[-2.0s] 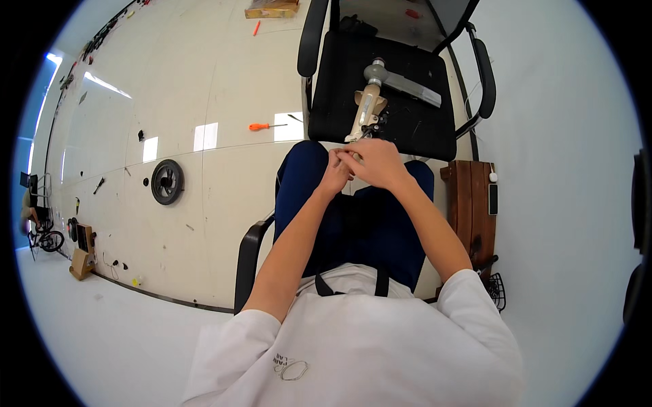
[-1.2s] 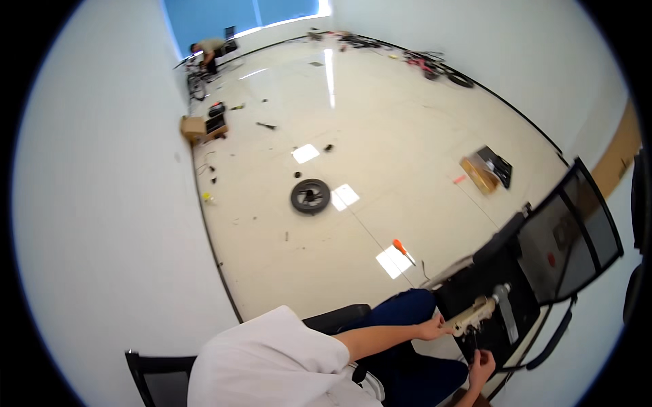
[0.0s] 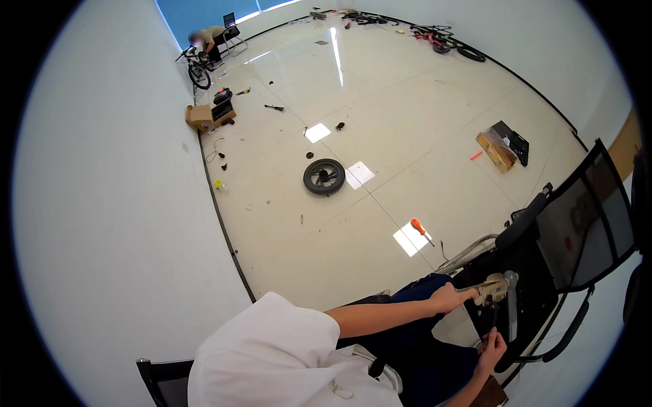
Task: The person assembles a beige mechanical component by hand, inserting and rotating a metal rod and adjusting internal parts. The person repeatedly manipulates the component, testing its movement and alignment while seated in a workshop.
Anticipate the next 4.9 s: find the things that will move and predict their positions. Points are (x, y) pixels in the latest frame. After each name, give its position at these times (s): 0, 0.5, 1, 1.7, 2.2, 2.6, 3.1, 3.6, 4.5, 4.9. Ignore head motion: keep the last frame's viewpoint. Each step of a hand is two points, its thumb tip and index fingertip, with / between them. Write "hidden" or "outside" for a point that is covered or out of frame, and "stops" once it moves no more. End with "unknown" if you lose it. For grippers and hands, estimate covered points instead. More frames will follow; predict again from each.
beige bracket assembly with grey tube: (495, 288) (501, 273) (510, 273) (505, 272) (501, 271) (502, 274) (497, 267) stops
black hex key: (494, 317) (494, 300) (508, 307) (501, 301) (496, 299) (499, 289) (493, 270) (498, 276) (492, 311) (502, 275)
left hand: (479, 292)/(454, 301) (471, 259)/(463, 269) (469, 267)/(472, 266) (470, 255)/(469, 263) (459, 240)/(466, 253) (464, 241)/(466, 259) (452, 236)/(456, 251) (453, 235)/(457, 252) (468, 245)/(477, 261) (465, 244)/(473, 260)
right hand: (496, 327)/(485, 339) (492, 311)/(480, 320) (506, 320)/(493, 332) (499, 314)/(486, 325) (493, 312)/(483, 319) (517, 281)/(514, 275) (475, 291)/(478, 284) (474, 295)/(481, 288) (499, 321)/(500, 318) (503, 284)/(503, 286)

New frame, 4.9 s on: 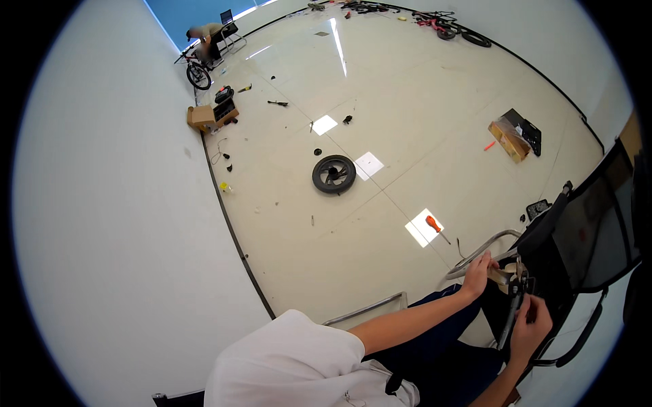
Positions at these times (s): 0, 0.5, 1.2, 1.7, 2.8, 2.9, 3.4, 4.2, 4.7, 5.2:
black hex key: (527, 288) (525, 291) (523, 295) (519, 267) hidden hidden hidden hidden (511, 322) (511, 321)
left hand: (487, 251)/(495, 267) (487, 253)/(492, 267) (480, 249)/(487, 264) (486, 253)/(490, 265) (486, 260)/(488, 275) (487, 267)/(490, 275) (495, 264)/(494, 277) (493, 260)/(494, 277) (494, 262)/(495, 275) (493, 254)/(494, 275)
right hand: (528, 298)/(527, 300) (535, 239)/(533, 257) (511, 300)/(515, 312) (517, 235)/(520, 237) (540, 251)/(545, 257) (530, 276)/(533, 278) (521, 304)/(522, 320) (503, 301)/(506, 302) (515, 327)/(499, 336) (542, 280)/(539, 281)

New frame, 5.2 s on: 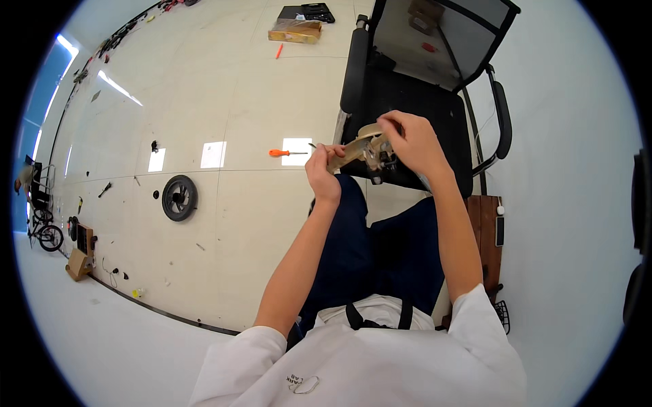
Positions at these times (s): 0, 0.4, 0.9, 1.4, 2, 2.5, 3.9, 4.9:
beige bracket assembly with grey tube: (373, 143) (366, 147) (363, 143) (360, 139) (357, 139) (360, 140) (368, 147) (366, 146)
black hex key: (398, 178) (387, 185) (396, 189) (380, 164) (365, 176) (368, 166) hidden (382, 150)
left hand: (316, 146)/(337, 158) (310, 149)/(327, 166) (307, 147)/(326, 162) (295, 151)/(314, 160) (294, 148)/(313, 159) (296, 147)/(313, 160) (329, 146)/(344, 153) (302, 153)/(319, 165)
right hand: (385, 122)/(386, 123) (390, 198)/(378, 209) (400, 192)/(395, 211) (393, 197)/(385, 183) (366, 200)/(364, 167) (369, 190)/(376, 155) (419, 135)/(412, 136) (390, 176)/(383, 167)

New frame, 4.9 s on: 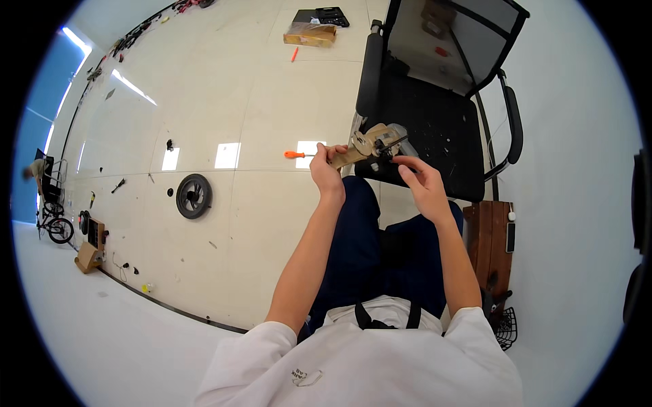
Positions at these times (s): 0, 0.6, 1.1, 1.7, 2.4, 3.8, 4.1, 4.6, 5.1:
black hex key: (394, 142) (387, 140) (382, 138) (391, 126) (392, 142) (379, 157) (384, 115) (424, 149) (407, 173)
left hand: (315, 144)/(332, 157) (313, 137)/(331, 153) (312, 136)/(329, 151) (313, 137)/(329, 151) (310, 138)/(324, 152) (320, 136)/(336, 152) (323, 136)/(340, 150) (338, 135)/(357, 145) (333, 133)/(354, 144)
right hand: (402, 168)/(395, 160) (369, 176)/(367, 170) (385, 129)/(383, 122) (397, 127)/(392, 125) (423, 150)/(413, 145) (389, 160)/(382, 155) (391, 138)/(387, 136) (419, 145)/(419, 148) (402, 187)/(414, 193)

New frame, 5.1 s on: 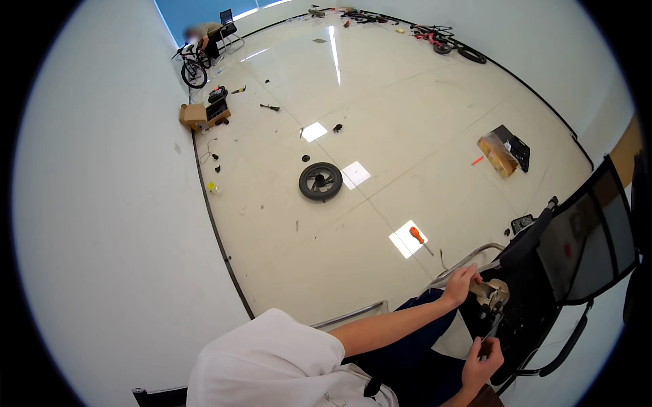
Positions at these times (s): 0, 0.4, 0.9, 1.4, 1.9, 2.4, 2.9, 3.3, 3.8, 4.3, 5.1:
black hex key: (490, 333) (488, 327) (485, 333) (483, 337) (494, 320) (479, 341) (523, 298) (485, 327) (474, 340) (506, 306) (508, 309)
left hand: (473, 263)/(476, 281) (473, 264)/(474, 283) (475, 268)/(474, 286) (468, 265)/(465, 284) (466, 259)/(464, 279) (466, 260)/(464, 280) (466, 257)/(463, 277) (466, 260)/(464, 279) (470, 260)/(467, 279) (468, 260)/(464, 280) (461, 256)/(465, 275)
right hand: (480, 338)/(481, 348) (472, 335)/(477, 340) (517, 286)/(511, 292) (482, 344)/(467, 354) (474, 332)/(480, 329) (496, 329)/(494, 327) (514, 319)/(533, 300) (486, 334)/(478, 338) (502, 318)/(493, 318) (502, 344)/(518, 319) (485, 336)/(494, 314)

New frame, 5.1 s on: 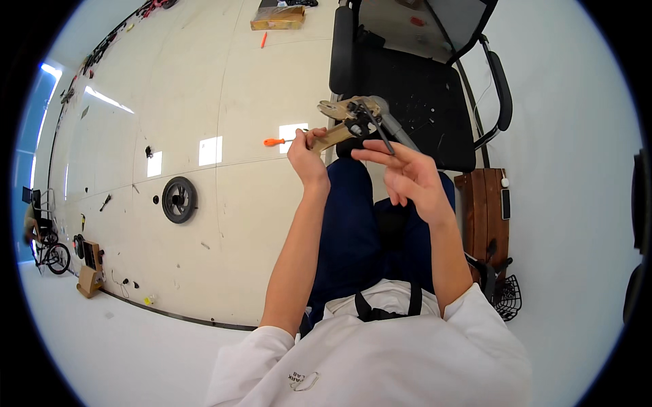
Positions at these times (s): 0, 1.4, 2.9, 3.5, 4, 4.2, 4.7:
beige bracket assembly with grey tube: (359, 114) (356, 128) (353, 126) (354, 127) (346, 132) (358, 127) (354, 119)
black hex key: (379, 129) hidden (364, 154) (343, 162) (361, 143) (370, 163) (347, 155)
left hand: (295, 131)/(317, 139) (312, 115)/(328, 121) (287, 126)/(302, 132) (287, 125)/(303, 133) (293, 119)/(306, 128) (293, 123)/(306, 130) (285, 131)/(302, 133)
right hand: (384, 179)/(371, 148) (349, 213)/(361, 190) (378, 164)/(373, 160) (327, 204)/(319, 195) (360, 111)/(356, 108) (379, 164)/(374, 174) (344, 180)/(350, 172)

